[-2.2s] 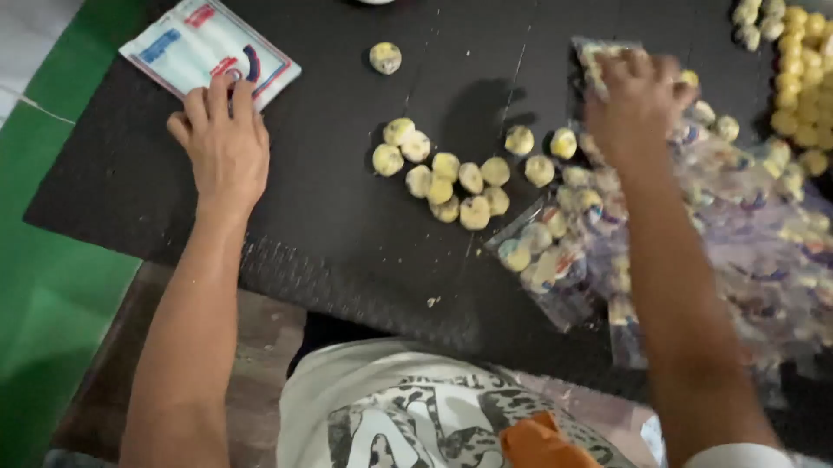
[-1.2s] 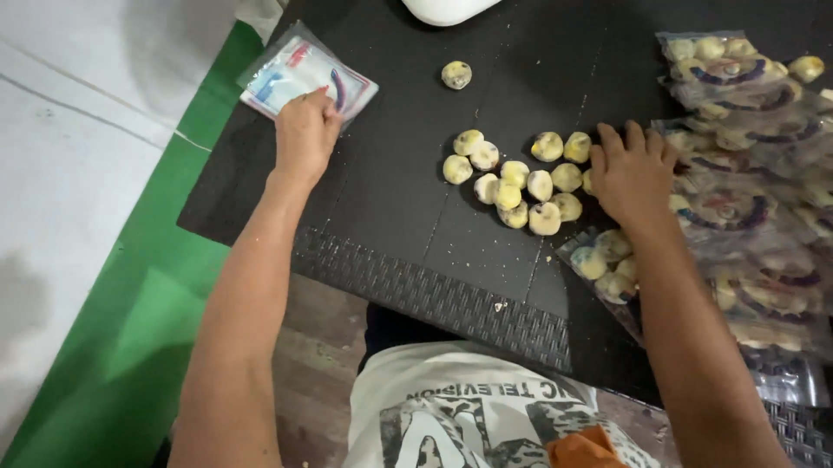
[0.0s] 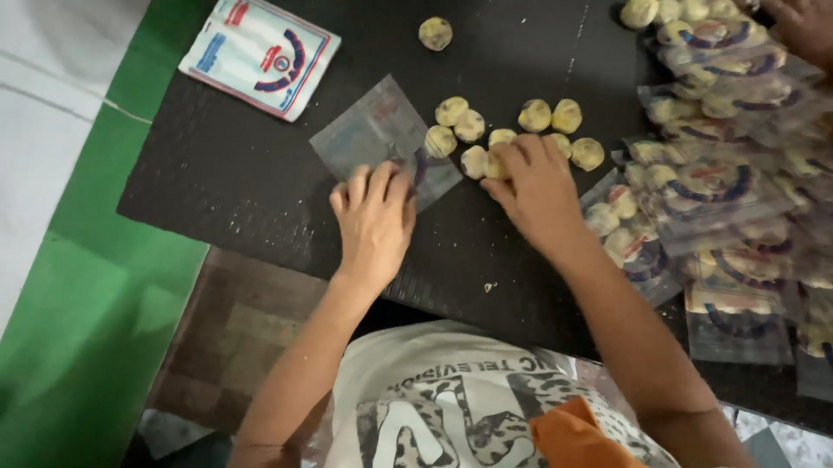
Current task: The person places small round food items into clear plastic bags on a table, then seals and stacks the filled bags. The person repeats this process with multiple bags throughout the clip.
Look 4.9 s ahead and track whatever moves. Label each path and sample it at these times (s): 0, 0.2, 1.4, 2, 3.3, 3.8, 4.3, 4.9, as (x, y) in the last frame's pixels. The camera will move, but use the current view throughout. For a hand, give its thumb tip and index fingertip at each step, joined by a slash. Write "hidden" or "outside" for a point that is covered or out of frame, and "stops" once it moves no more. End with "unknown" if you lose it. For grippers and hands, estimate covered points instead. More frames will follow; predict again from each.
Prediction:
clear printed plastic bag: (384, 146) (380, 153) (388, 164) (373, 173) (351, 165) (348, 163) stops
round yellow pastry: (497, 166) (490, 164) hidden hidden hidden (326, 177) (316, 157) (313, 159)
round yellow pastry: (475, 162) (475, 162) (459, 195) (415, 214) hidden (350, 156) (336, 136) (337, 140)
round yellow pastry: (440, 142) (440, 142) (440, 142) (436, 140) (399, 186) (384, 161) (364, 129) (362, 132)
left hand: (408, 193)/(405, 180) (402, 199)/(399, 173) (410, 198)/(414, 168) (423, 218)/(407, 184) (363, 206)/(372, 180) (339, 195)/(340, 196) (328, 215)/(325, 177) (330, 220)/(323, 180)
right hand: (487, 178)/(494, 147) (496, 165)/(494, 154) (459, 210)/(473, 194) (445, 157)/(438, 134) (414, 199)/(411, 197) (410, 187)/(401, 180) (411, 184)/(383, 139) (397, 173)/(374, 137)

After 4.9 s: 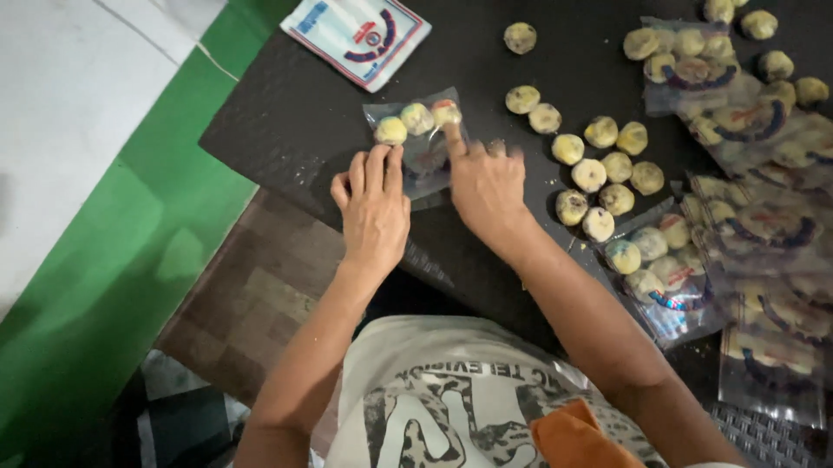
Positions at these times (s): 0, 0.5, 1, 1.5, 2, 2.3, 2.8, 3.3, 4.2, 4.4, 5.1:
clear printed plastic bag: (416, 143) (411, 145) (435, 157) (446, 157) (451, 159) (454, 159) (451, 160) (454, 163) (447, 159) stops
round yellow pastry: (391, 131) (385, 127) (411, 133) (414, 151) (419, 155) (420, 155) (418, 156) (420, 155) (414, 152) stops
round yellow pastry: (416, 118) (428, 124) (440, 131) (439, 139) (445, 143) stops
round yellow pastry: (445, 113) (456, 119) (467, 126) (465, 126) (472, 132) (475, 133) (471, 134) (474, 137) (465, 133) (465, 131) (468, 139)
round yellow pastry: (571, 207) (571, 207) (571, 207) (567, 208) (518, 226) hidden hidden hidden hidden hidden hidden
round yellow pastry: (588, 174) (588, 174) (588, 174) (588, 174) (588, 174) (588, 174) (588, 174) (574, 166) (479, 202) hidden hidden
round yellow pastry: (568, 148) (568, 148) (568, 148) (568, 148) (568, 148) (568, 148) (568, 148) (568, 148) (559, 166) (534, 210) (489, 210)
left hand: (391, 192)/(397, 152) (404, 174)/(400, 164) (423, 183)/(434, 159) (466, 197)/(479, 163) (478, 193)/(480, 163) (479, 194)/(482, 163) (486, 204)/(485, 163) (473, 192)/(478, 163) (481, 209)/(484, 176) (486, 211)/(485, 179) (467, 195)/(482, 190)
right hand: (464, 160)/(451, 123) (396, 138)/(401, 115) (481, 177)/(474, 152) (552, 226)/(573, 188) (538, 214)/(537, 194) (516, 227)/(518, 212) (589, 196)/(604, 172) (572, 177)/(580, 165) (553, 176)/(563, 151) (515, 217)/(540, 203) (481, 232)/(502, 199)

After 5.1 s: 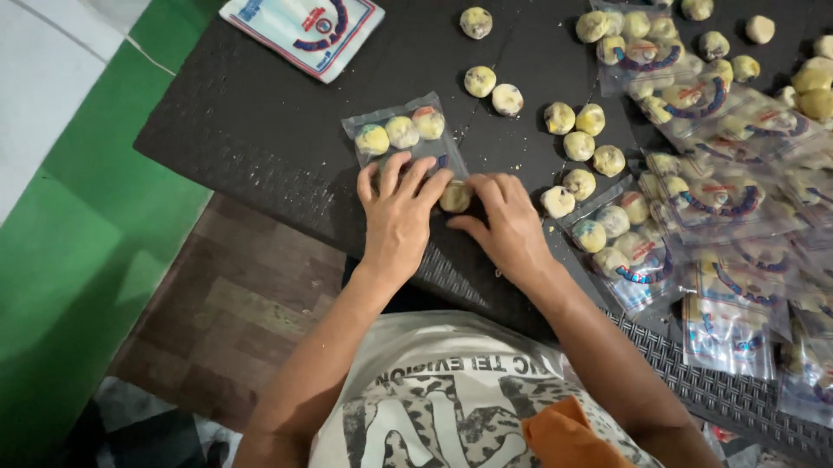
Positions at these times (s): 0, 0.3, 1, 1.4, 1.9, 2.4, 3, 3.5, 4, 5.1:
clear printed plastic bag: (405, 148) (399, 140) (393, 128) (392, 121) (398, 132) (411, 120) (440, 128) (441, 123) (449, 134) (545, 182)
round yellow pastry: (372, 139) (364, 135) (359, 116) (361, 111) (364, 113) (367, 112) (375, 117) (381, 107) (388, 116) (439, 177)
round yellow pastry: (402, 131) (393, 126) (390, 110) (390, 105) (394, 110) (397, 105) (404, 113) (410, 105) (417, 111) (464, 168)
round yellow pastry: (428, 122) (420, 115) (418, 103) (420, 101) (424, 109) (428, 100) (432, 106) (439, 103) (445, 104) (494, 162)
round yellow pastry: (456, 196) (448, 180) (430, 144) (433, 141) hidden hidden (449, 138) (448, 132) (457, 135) hidden
left hand: (432, 182)/(447, 176) (422, 181)/(437, 171) (396, 163)/(408, 144) (413, 148)/(418, 133) (415, 155)/(414, 143) (426, 151)/(426, 145) (419, 168)/(438, 140) (421, 149)/(424, 144) (407, 174)/(399, 173) (421, 209)/(428, 209)
right hand: (449, 220)/(468, 185) (434, 186)/(448, 159) (443, 169)/(437, 163) (456, 169)/(456, 154) (426, 165)/(429, 132) (436, 156)/(435, 149) (450, 157)/(443, 151) (443, 163)/(432, 154) (416, 198)/(424, 179) (461, 200)/(461, 199)

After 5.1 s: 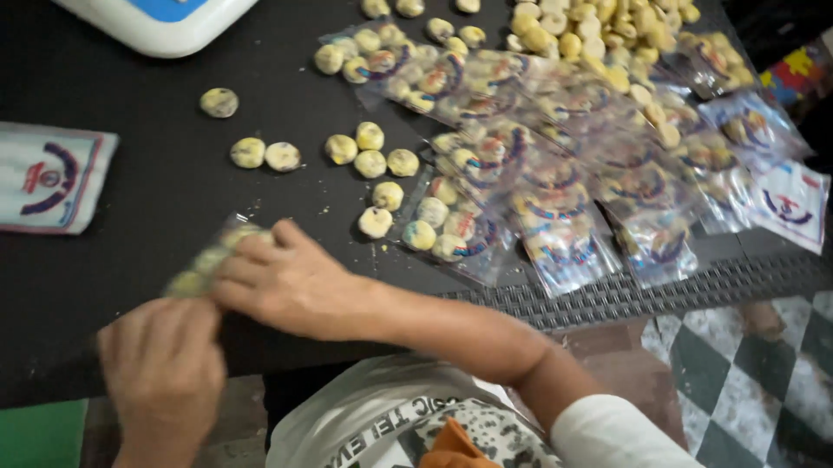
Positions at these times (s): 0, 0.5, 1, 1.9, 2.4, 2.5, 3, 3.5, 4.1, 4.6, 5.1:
filled clear bag of pastries: (374, 60) (374, 60) (374, 60) (374, 60) (374, 60) (374, 60) (374, 60) (374, 60) (346, 97) (394, 109) (389, 117)
clear printed plastic bag: (224, 263) (444, 48) outside (477, 40) (416, 49) (416, 49) (416, 49) hidden hidden hidden hidden
clear printed plastic bag: hidden hidden hidden hidden hidden hidden hidden (78, 164) (99, 166) (96, 171) (115, 163)
round yellow pastry: (341, 148) (341, 148) (341, 148) (341, 148) (341, 148) (341, 148) (341, 148) (312, 152) (289, 157) stops
round yellow pastry: (370, 137) (370, 137) (370, 137) (370, 137) (370, 137) (370, 137) (370, 137) (343, 151) (317, 170) stops
left hand: (190, 322)/(210, 313) (295, 238)/(310, 227) (479, 22)/(486, 9) (380, 30)/outside (120, 204)/(66, 186) (72, 190)/(64, 184) (78, 180)/(75, 176) (127, 199)/(113, 209) (132, 215)/(127, 213) (125, 216)/(124, 215) (129, 231)/(134, 226)
right hand: (226, 291)/(228, 290) outside/(492, 21) outside (504, 54)/(500, 55) (320, 257)/(295, 250) (281, 285)/(273, 283) (275, 273)/(281, 279) (305, 211)/(322, 158) (333, 117)/(300, 106) (444, 94)/(387, 110) (343, 132)/(331, 78)

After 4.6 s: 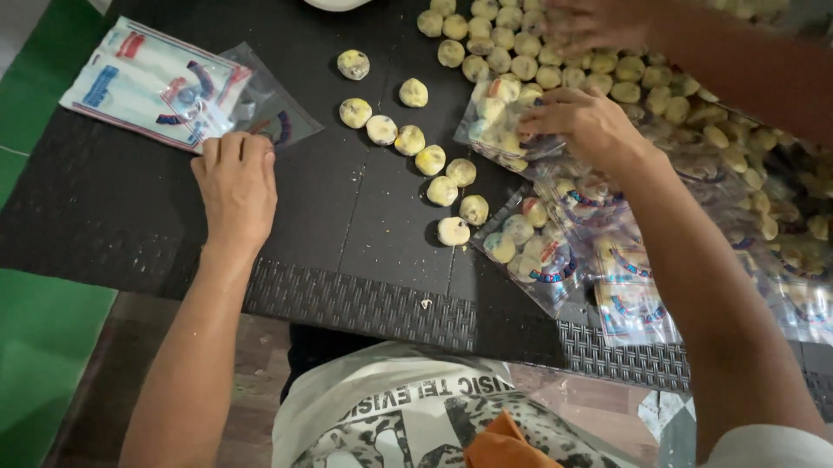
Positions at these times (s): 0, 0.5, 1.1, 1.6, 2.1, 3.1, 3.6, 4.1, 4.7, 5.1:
filled clear bag of pastries: (510, 122) (506, 129) (530, 148) stops
clear printed plastic bag: (258, 107) (279, 106) (274, 114) (270, 124) (310, 186) (288, 190) (278, 200) (287, 193) stops
round yellow pastry: (431, 160) (431, 160) (431, 160) (431, 160) (431, 160) (431, 160) (431, 160) (431, 160) (390, 219) (344, 213)
round yellow pastry: (442, 191) (442, 191) (442, 191) (442, 191) (442, 191) (431, 196) (424, 198) (343, 223) hidden hidden
left hand: (266, 154)/(267, 153) (269, 169)/(275, 166) (263, 167)/(275, 160) (282, 164)/(265, 171) (357, 227)/(351, 224) (326, 229)/(331, 211) (315, 238)/(305, 209) (340, 239)/(326, 205) (321, 229)/(324, 196) (333, 228)/(325, 199)
right hand: (580, 128)/(520, 126) (471, 134)/(480, 81) (515, 143)/(516, 108) (361, 225)/(344, 196) (359, 205)/(357, 196) (428, 192)/(438, 165) (415, 208)/(423, 181) (348, 235)/(353, 217) (379, 240)/(391, 212) (348, 236)/(338, 220)

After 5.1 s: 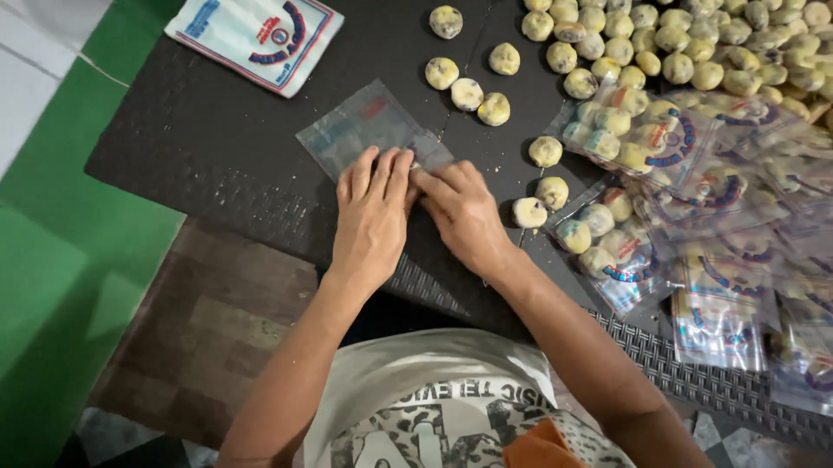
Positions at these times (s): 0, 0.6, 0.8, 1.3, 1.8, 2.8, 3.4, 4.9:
clear printed plastic bag: (374, 146) (362, 143) (360, 148) (347, 140) (376, 156) (368, 139) (368, 134) (357, 141)
round yellow pastry: (493, 109) (470, 175) (436, 190) (414, 162) (412, 157) (409, 147) (402, 125) (390, 114)
round yellow pastry: (416, 175) hidden hidden hidden hidden (376, 148) (373, 129) (357, 113)
round yellow pastry: hidden hidden hidden hidden hidden hidden (342, 157) (319, 123)
left hand: (412, 186)/(409, 155) (421, 183)/(412, 167) (418, 182)/(411, 159) (406, 186)/(402, 165) (418, 201)/(408, 153) (350, 190)/(338, 158) (327, 173)/(326, 154) (377, 153)/(386, 125)
right hand: (422, 198)/(416, 180) (470, 193)/(483, 167) (439, 210)/(441, 172) (417, 171)/(419, 143) (425, 221)/(433, 198) (411, 172)/(411, 171) (394, 187)/(378, 155) (416, 163)/(403, 138)

